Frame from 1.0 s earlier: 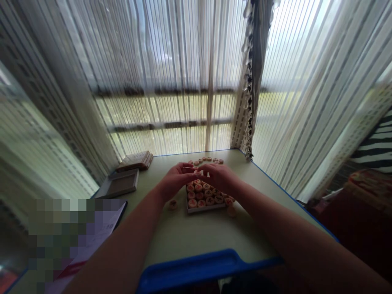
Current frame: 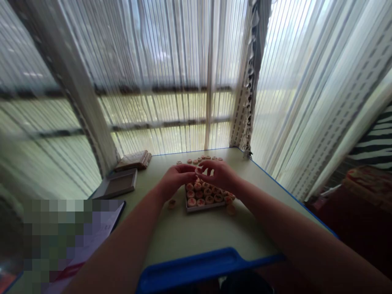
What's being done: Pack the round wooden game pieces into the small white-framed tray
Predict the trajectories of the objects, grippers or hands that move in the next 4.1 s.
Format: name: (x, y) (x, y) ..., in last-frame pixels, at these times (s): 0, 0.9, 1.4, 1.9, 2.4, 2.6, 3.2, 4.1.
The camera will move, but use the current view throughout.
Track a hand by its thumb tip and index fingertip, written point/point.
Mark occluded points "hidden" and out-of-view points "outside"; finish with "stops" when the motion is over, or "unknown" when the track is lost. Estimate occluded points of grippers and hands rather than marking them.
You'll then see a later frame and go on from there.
round wooden game piece: (198, 171) (198, 192) (199, 192) (199, 192) hidden hidden hidden hidden
left hand: (196, 175)/(198, 170) (186, 174)/(189, 172) (177, 169)/(179, 170) (175, 168)/(178, 169) (175, 168)/(179, 169) (175, 168)/(179, 170) (164, 168)/(170, 167) (174, 173)/(175, 171)
right hand: (199, 175)/(199, 170) (201, 196)/(200, 190) (202, 197)/(200, 191) (201, 195)/(200, 192) (196, 194)/(193, 191) (193, 195)/(190, 197) (198, 180)/(196, 174) (207, 170)/(206, 168)

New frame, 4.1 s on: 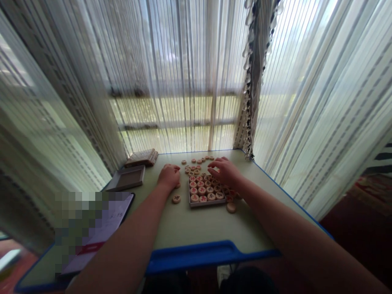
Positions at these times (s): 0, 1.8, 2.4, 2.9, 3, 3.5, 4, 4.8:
left hand: (178, 171)/(180, 169) (211, 182)/(207, 173) (171, 168)/(173, 168) (174, 171)/(176, 170) (174, 171)/(176, 170) (178, 168)/(179, 171) (175, 168)/(177, 171) (195, 167)/(195, 172)
right hand: (210, 169)/(209, 168) (212, 182)/(206, 177) (232, 175)/(231, 174) (234, 176)/(232, 174) (234, 176)/(233, 174) (205, 164)/(201, 162) (200, 165)/(200, 164) (203, 181)/(201, 173)

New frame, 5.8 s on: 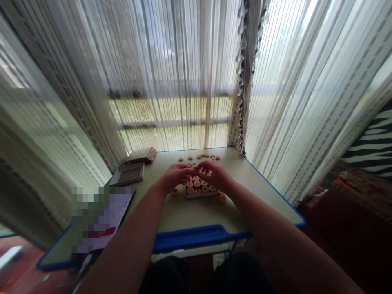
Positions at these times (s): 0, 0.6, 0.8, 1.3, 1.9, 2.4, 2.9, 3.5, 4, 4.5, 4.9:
round wooden game piece: (194, 170) (197, 184) (197, 187) (197, 187) hidden hidden hidden hidden hidden hidden hidden
left hand: (195, 170)/(194, 171) (190, 162)/(190, 168) (187, 161)/(187, 167) (186, 161)/(187, 167) (191, 173)/(196, 172) (192, 175)/(195, 177) (191, 173)/(196, 174) (191, 172)/(195, 172) (187, 171)/(191, 169) (185, 169)/(187, 168) (185, 169)/(186, 169)
right hand: (199, 174)/(198, 170) (200, 187)/(198, 182) (200, 191)/(198, 188) (201, 193)/(198, 188) (199, 178)/(197, 176) (200, 179)/(197, 178) (198, 177)/(196, 175) (200, 175)/(199, 173) (207, 167)/(206, 166) stops

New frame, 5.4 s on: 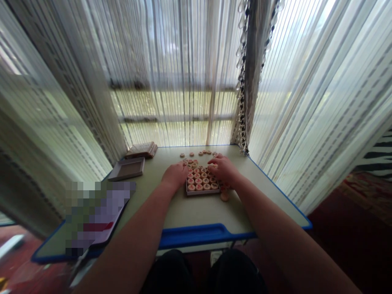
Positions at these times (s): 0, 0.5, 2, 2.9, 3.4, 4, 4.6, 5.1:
round wooden game piece: hidden hidden (213, 166) (214, 177) (213, 174) hidden hidden hidden
left hand: (186, 166)/(187, 167) (182, 169)/(184, 166) (183, 170)/(184, 169) (182, 170)/(184, 170) (182, 170)/(184, 170) (183, 171)/(184, 170) (184, 171)/(184, 167) (179, 171)/(183, 167)
right hand: (210, 166)/(208, 164) (210, 165)/(209, 163) (212, 164)/(210, 163) (217, 179)/(212, 178) (216, 176)/(212, 175) (215, 165)/(215, 165) stops

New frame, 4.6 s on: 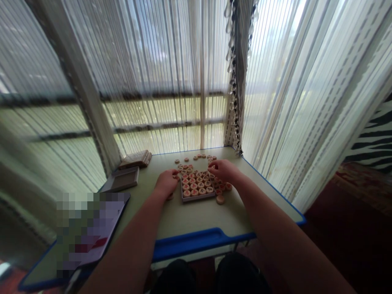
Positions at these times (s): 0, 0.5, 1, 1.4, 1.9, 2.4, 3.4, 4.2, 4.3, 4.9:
left hand: (178, 178)/(178, 173) (173, 178)/(177, 174) (171, 180)/(177, 178) (172, 180)/(177, 179) (173, 180)/(177, 179) (173, 180)/(178, 179) (170, 180)/(170, 177) (181, 173)/(180, 173) stops
right hand: (209, 169)/(209, 169) (209, 169)/(210, 169) (209, 170)/(210, 170) (209, 170)/(208, 170) (207, 178)/(205, 176) (208, 178)/(206, 176) (210, 172)/(208, 171) stops

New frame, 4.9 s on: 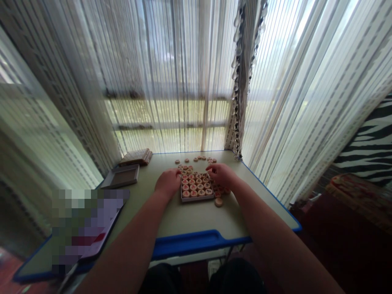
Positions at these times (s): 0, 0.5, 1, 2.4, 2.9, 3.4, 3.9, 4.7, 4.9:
left hand: (178, 175)/(181, 174) (176, 177)/(177, 175) (173, 179)/(176, 176) (105, 155)/(115, 161) (108, 155)/(121, 159) (117, 157)/(126, 161) unknown
right hand: (209, 172)/(206, 171) (209, 173)/(206, 170) (209, 173)/(206, 170) (139, 153)/(145, 152) (135, 158)/(140, 155) (141, 158)/(146, 157) (144, 162)/(145, 160) (146, 159)/(150, 155) (145, 159)/(147, 155)

